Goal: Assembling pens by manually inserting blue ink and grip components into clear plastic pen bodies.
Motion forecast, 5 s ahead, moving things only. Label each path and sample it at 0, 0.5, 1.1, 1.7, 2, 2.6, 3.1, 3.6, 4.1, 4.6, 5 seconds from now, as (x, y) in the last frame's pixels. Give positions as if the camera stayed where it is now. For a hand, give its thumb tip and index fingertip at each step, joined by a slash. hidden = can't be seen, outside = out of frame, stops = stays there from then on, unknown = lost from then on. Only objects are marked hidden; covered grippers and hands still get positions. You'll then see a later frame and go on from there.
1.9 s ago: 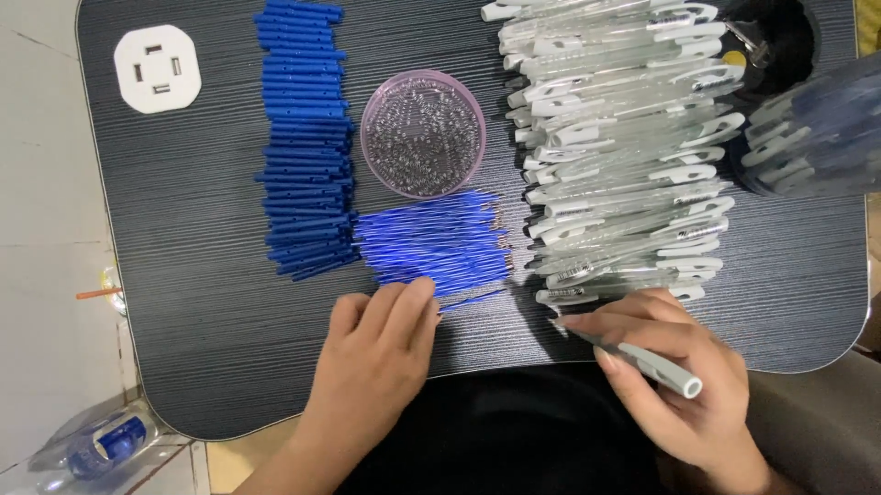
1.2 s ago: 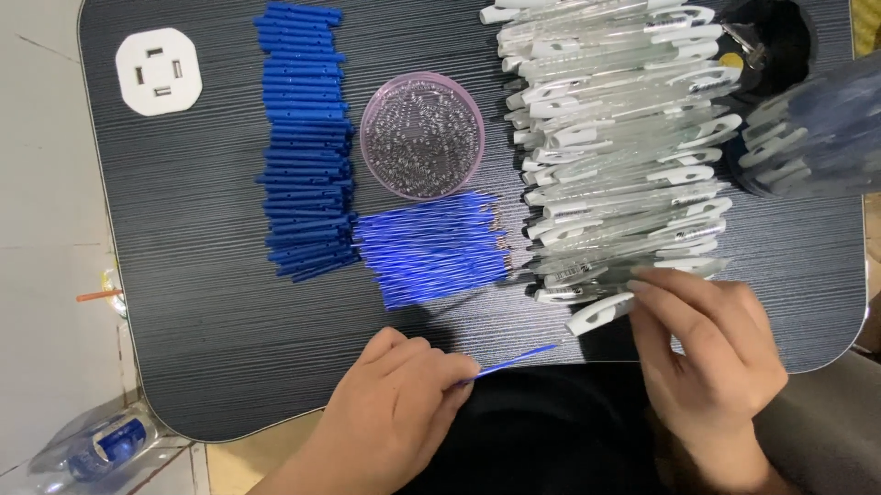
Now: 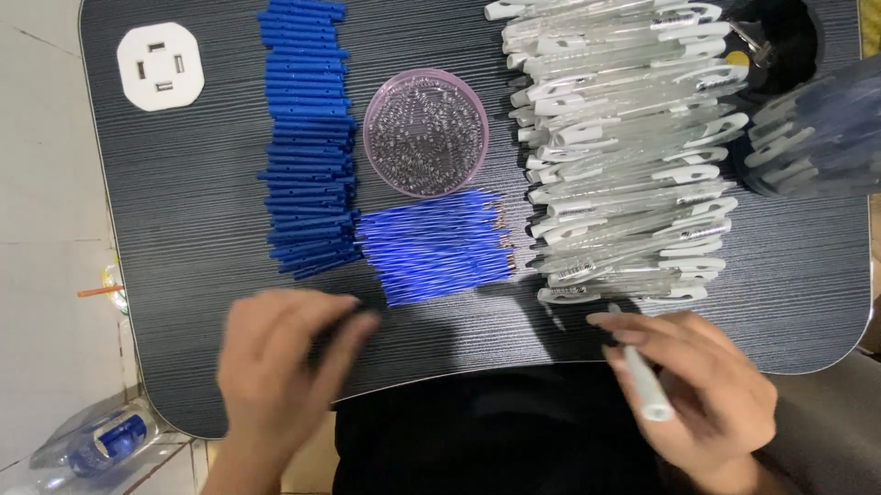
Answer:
clear pen body with white clip: (636, 368) (647, 367) (566, 336) (527, 398) (526, 373) (524, 383) hidden hidden hidden hidden hidden
dark blue plastic pen insert: (328, 265) (317, 274) (461, 345) hidden hidden hidden hidden hidden hidden hidden hidden
clear pen body with white clip: hidden hidden hidden hidden hidden (608, 292) (608, 292) (608, 292) (605, 307) (612, 355) (616, 357)
left hand: (369, 318)/(347, 303) (293, 298)/(289, 288) (422, 353)/(422, 343) (485, 421)/(486, 403) (488, 390)/(465, 376) (437, 358)/(424, 379) (451, 375)/(482, 364) (444, 379)/(479, 362) (421, 328)/(453, 317) (453, 155)/(422, 149) (444, 145)/(444, 139)
right hand: (608, 357)/(620, 340) (610, 354)/(632, 347) (566, 346)/(556, 311) (544, 413)/(511, 372) (534, 390)/(515, 349) (561, 411)/(556, 376) unknown

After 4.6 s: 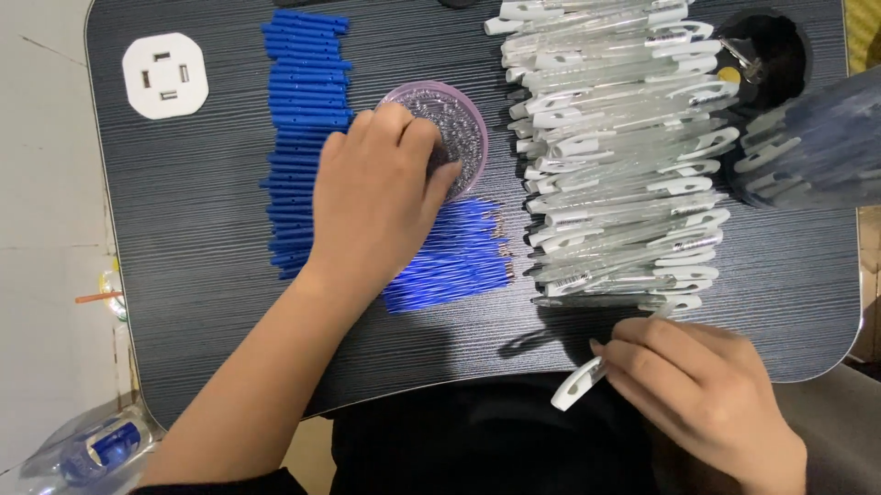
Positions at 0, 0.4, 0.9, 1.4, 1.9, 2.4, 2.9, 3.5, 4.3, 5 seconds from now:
clear pen body with white clip: (608, 360) (612, 363) (612, 369) (614, 366) (593, 315) (584, 348) (655, 380) (641, 370) (651, 299) (660, 358)
thin blue ink refill: hidden hidden hidden hidden hidden hidden hidden hidden (481, 311) (694, 398)
small metal spring: hidden hidden hidden (457, 167) (544, 306) hidden hidden hidden hidden hidden
left hand: (453, 165)/(423, 159) (444, 155)/(444, 149) (439, 160)/(444, 147) (449, 164)/(449, 162) (511, 332)/(538, 304) (509, 368)/(509, 349) (433, 288)/(425, 284) (421, 260)/(410, 265) (445, 309)/(431, 325) (343, 323)/(324, 319)
right hand: (601, 362)/(611, 351) (602, 370)/(612, 364) (611, 377)/(617, 367) (612, 369)/(616, 357) (605, 311)/(595, 286) (586, 351)/(573, 321) (611, 366)/(619, 359) (601, 361)/(609, 350) (649, 278)/(650, 281) (616, 352)/(638, 330)

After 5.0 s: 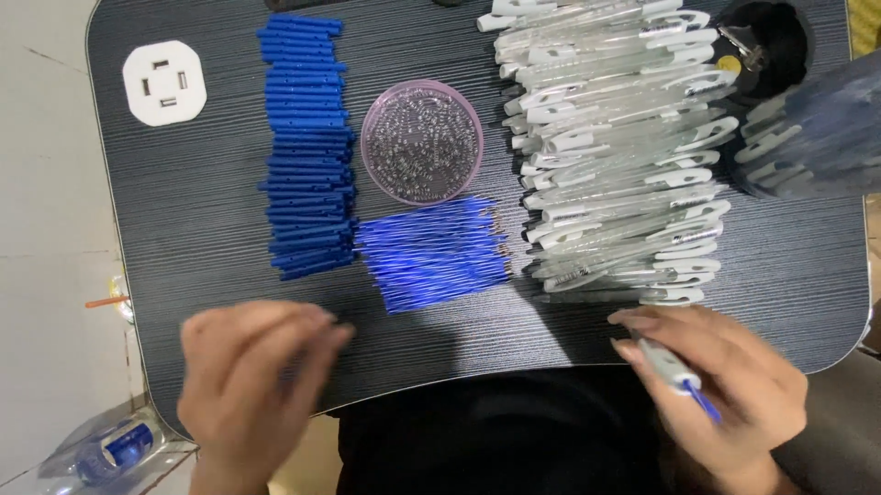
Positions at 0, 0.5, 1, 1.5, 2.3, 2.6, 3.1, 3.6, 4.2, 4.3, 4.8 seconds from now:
clear pen body with white clip: (655, 355) (663, 347) (578, 327) (541, 356) (542, 376) (531, 405) hidden hidden hidden hidden hidden
dark blue plastic pen insert: (317, 268) (322, 268) (430, 336) (462, 365) hidden hidden hidden hidden hidden hidden hidden
clear pen body with white clip: (619, 296) (619, 296) (619, 296) (619, 296) (619, 296) (619, 296) (619, 296) (619, 296) (608, 322) (606, 357) (610, 391)
left hand: (342, 324)/(322, 320) (293, 290)/(281, 289) (389, 349)/(389, 335) (445, 374)/(441, 366) (472, 368)/(467, 391) (482, 420)/(470, 412) (455, 398)/(456, 409) (453, 386)/(455, 404) (440, 265)/(435, 263) (433, 200)/(422, 193) (438, 161)/(420, 159)
right hand: (617, 348)/(639, 326) (622, 335)/(644, 319) (576, 336)/(571, 306) (549, 375)/(530, 332) (535, 361)/(533, 368) (553, 459)/(506, 410) unknown

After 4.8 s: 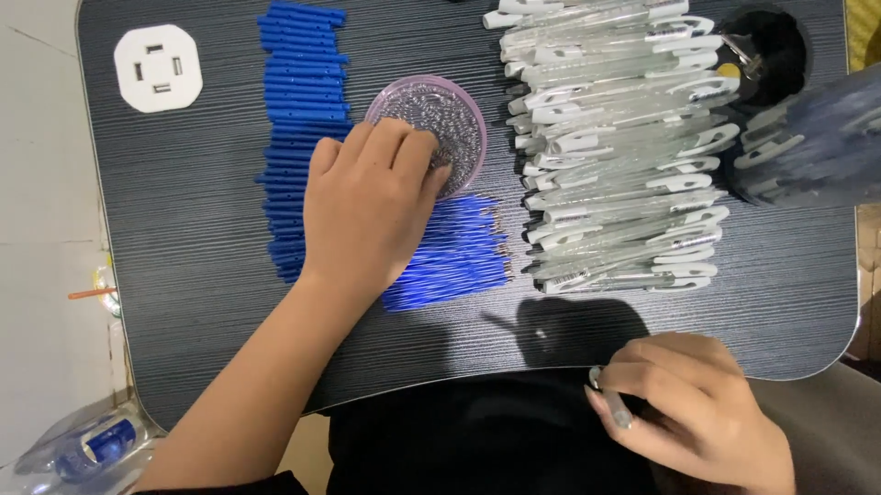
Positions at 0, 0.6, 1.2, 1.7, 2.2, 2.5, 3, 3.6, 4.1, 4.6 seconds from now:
clear pen body with white clip: (611, 399) (608, 392) (611, 387) (609, 390) (610, 391) (613, 393) (625, 400) (638, 404) (686, 320) (638, 327)
small metal spring: hidden hidden hidden hidden hidden hidden hidden hidden (499, 293) (514, 342)
left hand: (441, 161)/(423, 158) (413, 175)/(396, 149) (394, 143)/(394, 149) (415, 155)/(417, 148) (408, 148)/(411, 130) (397, 141)/(407, 120) (409, 138)/(408, 142) (433, 150)/(416, 150) (492, 299)/(493, 291) (502, 341)/(510, 328)
right hand: (587, 393)/(609, 393) (585, 389)/(602, 388) (585, 386)/(599, 387) (581, 390)/(598, 389) (581, 388)/(598, 390) (585, 391)/(602, 391) (593, 398)/(612, 401) (605, 402)/(624, 405) (698, 324)/(686, 320) (658, 324)/(646, 325)

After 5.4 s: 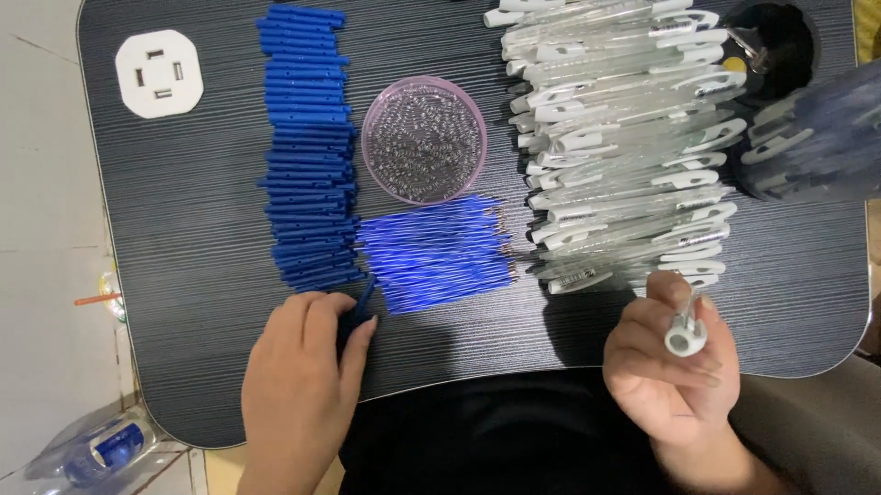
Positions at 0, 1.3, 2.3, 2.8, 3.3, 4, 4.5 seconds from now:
clear pen body with white clip: (687, 319) (670, 298) (617, 328) (640, 327) (632, 347) (548, 406) (584, 356)
dark blue plastic pen insert: (362, 302) (365, 308) (300, 360) (483, 360) (494, 369) (448, 379) (436, 379)
thin blue ink refill: hidden (477, 316) (575, 356) (640, 327) (653, 343) (545, 406) (588, 356)
left hand: (369, 322)/(347, 304) (407, 329)/(387, 328) (361, 383)/(386, 368) (459, 375)/(458, 356) (472, 379)/(474, 363) (432, 357)/(431, 376) (404, 386)/(410, 379)
right hand: (698, 299)/(686, 298) (692, 297)/(681, 309) (643, 314)/(625, 315) (664, 320)/(644, 321) (647, 348)/(632, 336) (574, 425)/(572, 412) (692, 343)/(663, 335)

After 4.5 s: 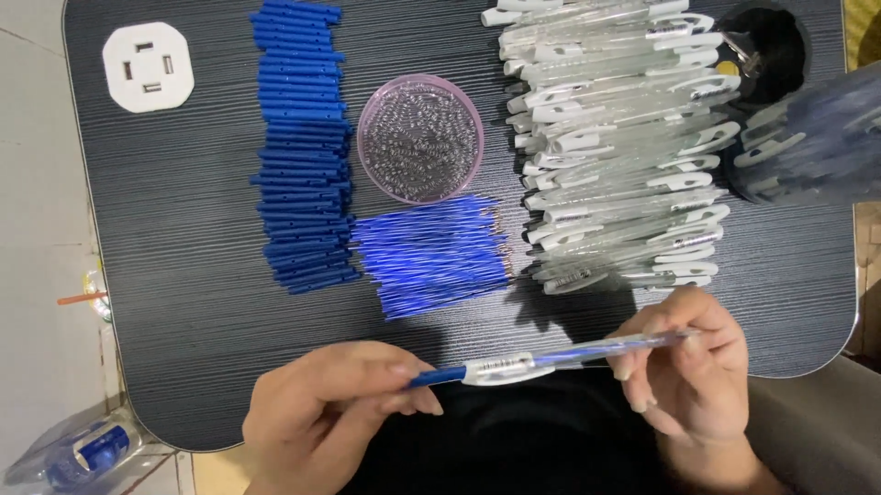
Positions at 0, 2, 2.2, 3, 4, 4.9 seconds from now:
clear pen body with white clip: hidden hidden hidden (657, 304) (629, 345) (590, 317)
left hand: (401, 385)/(407, 377) (411, 384)/(441, 363) (409, 380)/(440, 359) (411, 268)/(420, 262) (439, 244)/(426, 234) (479, 391)/(496, 352)

